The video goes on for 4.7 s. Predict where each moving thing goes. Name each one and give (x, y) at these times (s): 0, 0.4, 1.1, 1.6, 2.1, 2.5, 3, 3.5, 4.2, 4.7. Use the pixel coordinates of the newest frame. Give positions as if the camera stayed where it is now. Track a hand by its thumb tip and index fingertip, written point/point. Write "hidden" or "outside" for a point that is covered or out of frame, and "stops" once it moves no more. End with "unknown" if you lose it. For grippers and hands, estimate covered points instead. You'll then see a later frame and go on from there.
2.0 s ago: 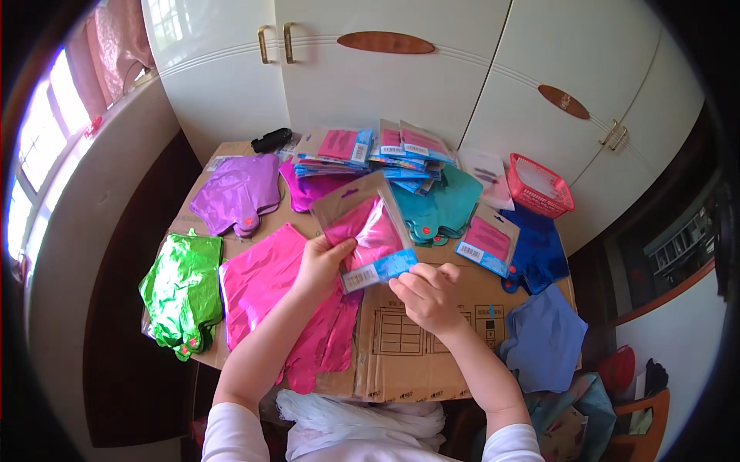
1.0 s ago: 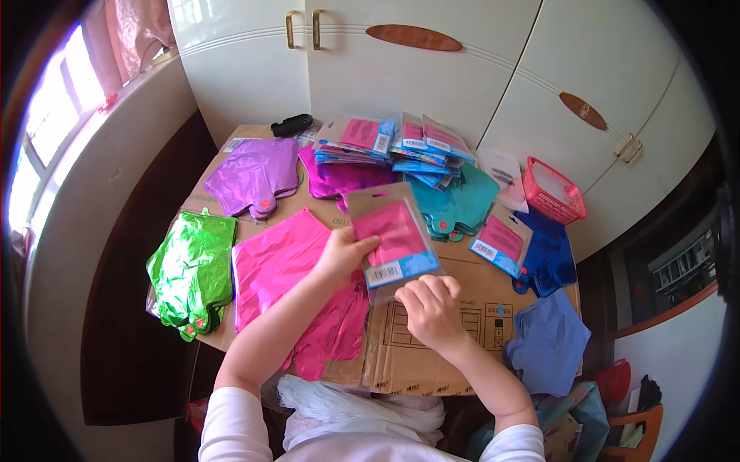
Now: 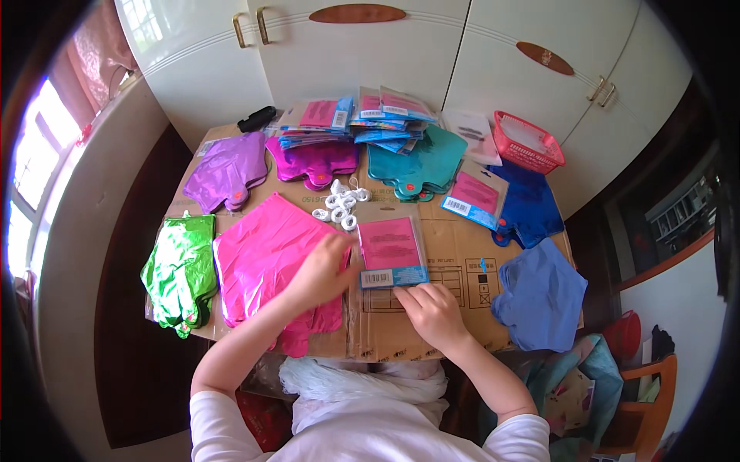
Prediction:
clear plastic sleeve: (391, 251) (397, 273) (356, 264) (355, 269) (356, 271) (354, 278) (352, 273) (339, 282) (248, 240) (236, 367)
backing card with blue barcode strip: (391, 246) (404, 270) (368, 267) (365, 271) (365, 272) (364, 279) (364, 274) (379, 291) (407, 280) (431, 262)
bunch of pink and blue foil balloons: (388, 244) (395, 264) (361, 271) (361, 278) (360, 280) (361, 285) (361, 285) (374, 297) (403, 285) (432, 260)
left hand: (357, 266)/(357, 242) (382, 254)/(383, 248) (347, 282)/(342, 262) (345, 293)/(340, 268) (344, 294)/(341, 270) (346, 303)/(339, 275) (311, 284)/(327, 262) (276, 263)/(285, 258) (196, 236)/(203, 228) (210, 373)/(213, 373)
right hand: (410, 305)/(404, 295) (419, 318)/(417, 314) (431, 296)/(421, 285) (427, 298)/(419, 295) (422, 300)/(419, 296) (420, 302)/(422, 297) (416, 298)/(416, 294) (426, 293)/(428, 282) (443, 271)/(449, 272) (467, 261)/(475, 254)

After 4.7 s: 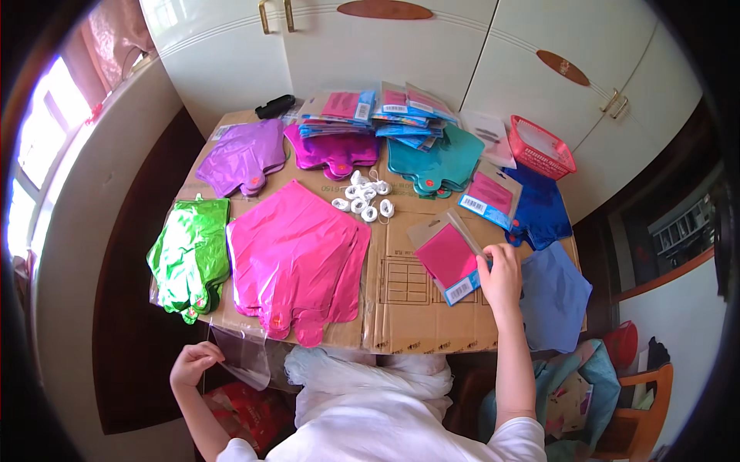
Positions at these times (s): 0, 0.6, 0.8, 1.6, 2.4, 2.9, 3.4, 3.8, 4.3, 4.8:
clear plastic sleeve: (243, 355) (273, 364) (275, 361) hidden hidden hidden hidden hidden hidden hidden
backing card with blue barcode strip: (450, 256) (479, 243) stops
bunch of pink and blue foil balloons: (447, 255) (449, 243) (466, 224) (386, 304) (394, 270) (420, 264) (415, 276) (417, 277) (416, 281) (411, 281)
left hand: (216, 360)/(219, 360) (265, 366)/(268, 368) (272, 368)/(277, 371) (363, 277)/(366, 264) (387, 236)/(393, 239) (426, 282)/(392, 214) (384, 265)/(388, 256) (367, 268)/(364, 260) (371, 268)/(361, 265) (358, 250)/(347, 228)
right hand: (481, 258)/(489, 252) (440, 258)/(457, 218) (482, 227)/(478, 206) (406, 291)/(393, 268) (456, 276)/(462, 254) (430, 268)/(447, 243) (425, 281)/(451, 243) (468, 277)/(484, 246) (426, 248)/(430, 223) (422, 247)/(423, 221)

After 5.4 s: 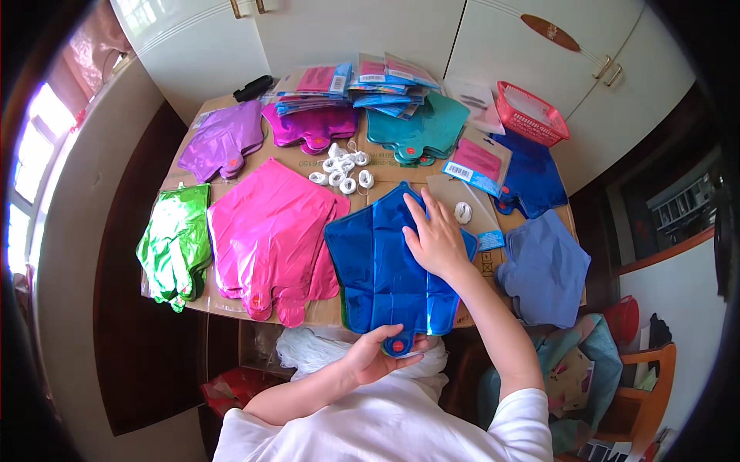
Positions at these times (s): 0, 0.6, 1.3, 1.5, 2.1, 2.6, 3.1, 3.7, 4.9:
bunch of pink and blue foil balloons: (397, 263) (394, 273) (398, 271) (396, 272) (395, 272) (394, 272) (400, 274) (397, 273) (401, 284)
left hand: (400, 323)/(417, 327) (402, 333)/(411, 342) (407, 329)/(413, 339) (405, 331)/(414, 341) (405, 333)/(418, 341) (356, 307)/(348, 297) (355, 290)/(342, 292) (351, 299)/(336, 307) (350, 264)/(354, 257)
right hand: (408, 228)/(411, 195) (397, 248)/(394, 220) (376, 250)/(377, 229) (373, 268)/(370, 236) (375, 255)/(367, 227) (369, 260)/(364, 229) (368, 265)/(362, 231) (365, 267)/(364, 225) (404, 180)/(401, 185)

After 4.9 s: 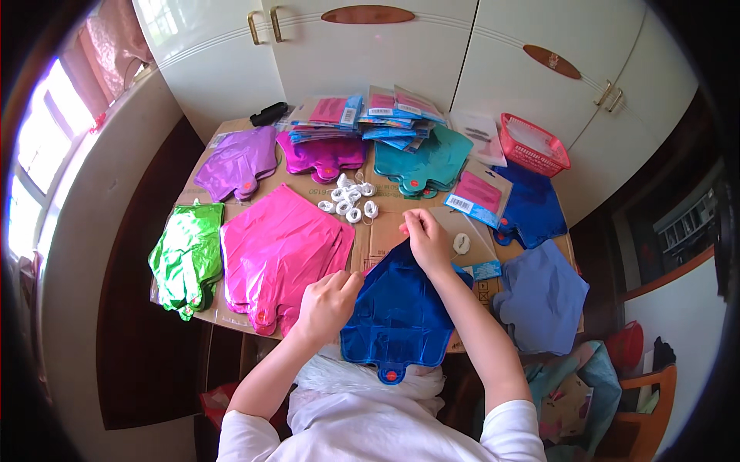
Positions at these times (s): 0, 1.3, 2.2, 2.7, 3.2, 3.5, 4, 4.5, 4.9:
left hand: (353, 288)/(358, 282) (405, 368)/(419, 373) (398, 349)/(411, 363) (373, 354)/(383, 351) (356, 325)/(357, 313) (384, 375)/(395, 375) (405, 363)/(403, 377) (401, 365)/(411, 375) (397, 353)/(409, 364)
right hand: (408, 212)/(405, 216) (399, 221)/(406, 226) (379, 302)/(380, 281) (378, 296)/(379, 255) (374, 297)/(377, 258) (377, 295)/(380, 257) (399, 238)/(410, 218) (409, 226)/(417, 231) (406, 220)/(411, 218)

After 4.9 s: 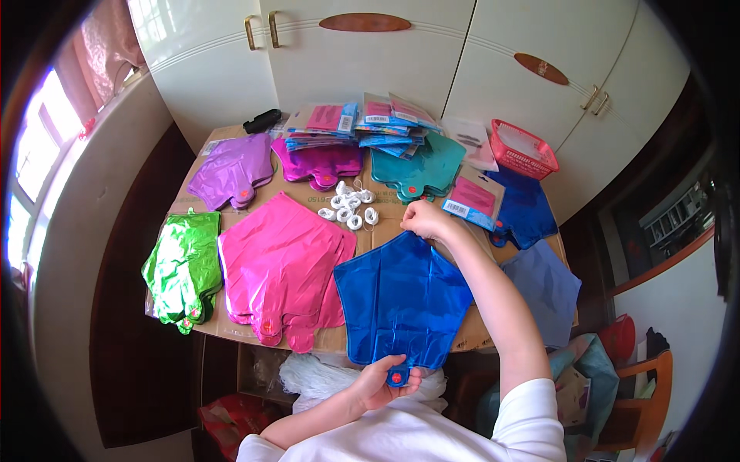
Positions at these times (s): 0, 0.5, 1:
left hand: (401, 356)/(414, 366) (401, 355)/(413, 363) (360, 335)/(364, 333)
right hand: (402, 225)/(406, 223) (383, 303)/(384, 278) (379, 308)/(374, 280)

